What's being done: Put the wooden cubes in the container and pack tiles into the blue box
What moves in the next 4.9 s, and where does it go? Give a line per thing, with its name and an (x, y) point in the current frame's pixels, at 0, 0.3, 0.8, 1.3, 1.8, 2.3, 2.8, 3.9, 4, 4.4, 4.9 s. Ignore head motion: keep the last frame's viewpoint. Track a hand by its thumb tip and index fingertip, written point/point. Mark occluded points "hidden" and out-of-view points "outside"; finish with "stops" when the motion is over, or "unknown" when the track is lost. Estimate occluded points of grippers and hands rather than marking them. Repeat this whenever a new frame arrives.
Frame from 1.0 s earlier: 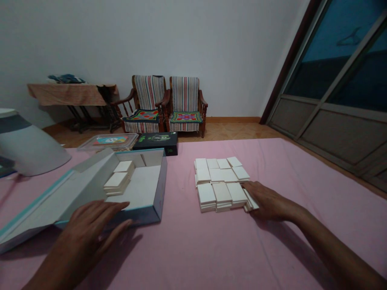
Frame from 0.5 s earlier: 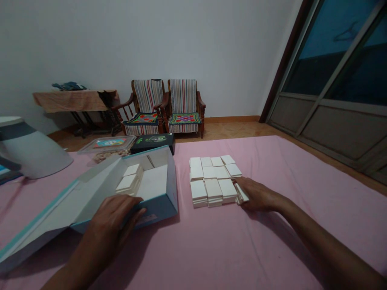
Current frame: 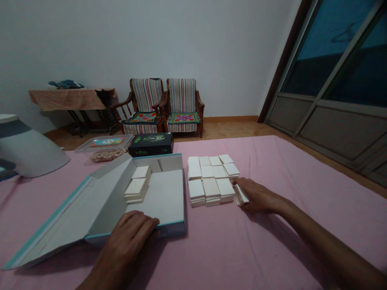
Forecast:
stack of white tiles: (241, 195) (243, 197) (152, 186) (145, 213) (147, 211) (128, 213) (128, 207) stops
left hand: (155, 232)/(160, 225) (163, 227)/(167, 225) (139, 267)/(152, 255) (134, 273)/(145, 266) (108, 268)/(113, 267) (117, 254)/(120, 248) (117, 254)/(122, 248) (118, 255)/(121, 246) (118, 255)/(121, 246) (117, 253)/(119, 248) (120, 257)/(120, 249)
right hand: (245, 204)/(233, 188) (247, 202)/(239, 191) (162, 199)/(155, 182) (153, 229)/(147, 203) (167, 215)/(168, 210) (146, 220)/(149, 212) (153, 220)/(142, 236) (154, 213)/(147, 222) (152, 203)/(149, 209) (139, 217)/(136, 199) (145, 190)/(139, 176)

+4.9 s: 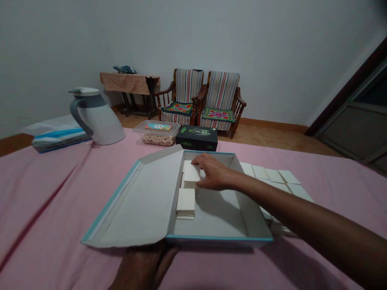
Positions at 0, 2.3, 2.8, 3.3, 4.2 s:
stack of white tiles: (296, 212) (296, 212) (296, 212) (302, 222) (297, 224)
left hand: (172, 248)/(170, 238) outside outside outside outside
right hand: (199, 185)/(192, 168) (320, 210)/(301, 213) unknown

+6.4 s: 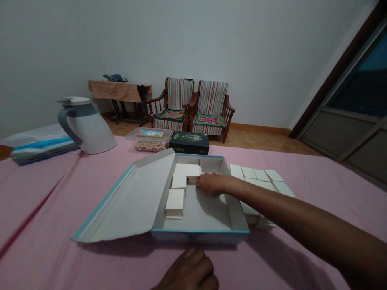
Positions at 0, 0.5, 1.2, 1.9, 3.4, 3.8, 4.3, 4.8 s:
stack of white tiles: (265, 221) (265, 221) (265, 221) (265, 221) (265, 221) (265, 221) (265, 213) (262, 213)
left hand: (220, 288)/(208, 286) (221, 289)/(209, 286) (221, 284)/(210, 283) (222, 285)/(210, 282) (212, 276)/(214, 287) (216, 278)/(218, 283) stops

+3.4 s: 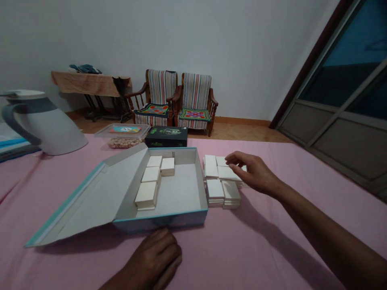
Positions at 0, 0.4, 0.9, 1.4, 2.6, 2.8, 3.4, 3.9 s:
stack of white tiles: (231, 193) (231, 193) (229, 196) (228, 196) (184, 163) (180, 167) (179, 168) hidden
right hand: (232, 166)/(226, 164) (239, 203)/(231, 185) (232, 208)/(225, 187) (230, 209)/(224, 189) (190, 174)/(184, 157) (187, 177)/(180, 163) (184, 180)/(179, 163) unknown

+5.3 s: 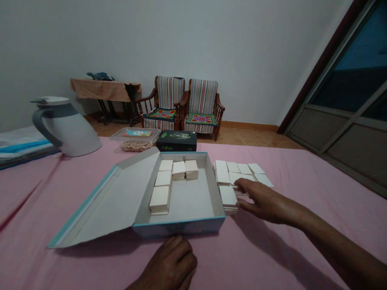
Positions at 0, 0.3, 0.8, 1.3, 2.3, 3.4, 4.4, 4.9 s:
stack of white tiles: (229, 199) (229, 199) (229, 199) (225, 199) (232, 205) (179, 188) (177, 183) (176, 183)
right hand: (242, 203)/(235, 193) (240, 216)/(228, 193) (236, 210)/(230, 183) (231, 212)/(221, 190) (237, 215)/(230, 198) (183, 197)/(180, 175) (193, 200)/(190, 200) (199, 171)/(196, 170)

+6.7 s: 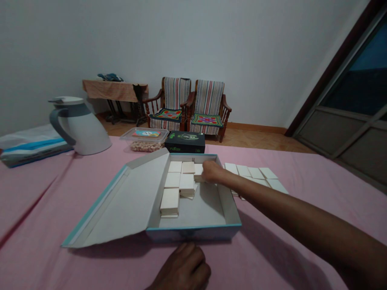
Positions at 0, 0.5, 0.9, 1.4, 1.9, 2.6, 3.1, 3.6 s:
left hand: (207, 268)/(203, 278) (208, 271)/(202, 280) (208, 269)/(203, 278) (208, 270)/(203, 278) (202, 272)/(206, 284) (205, 273)/(211, 281) (203, 274)/(207, 282) (203, 270)/(207, 280)

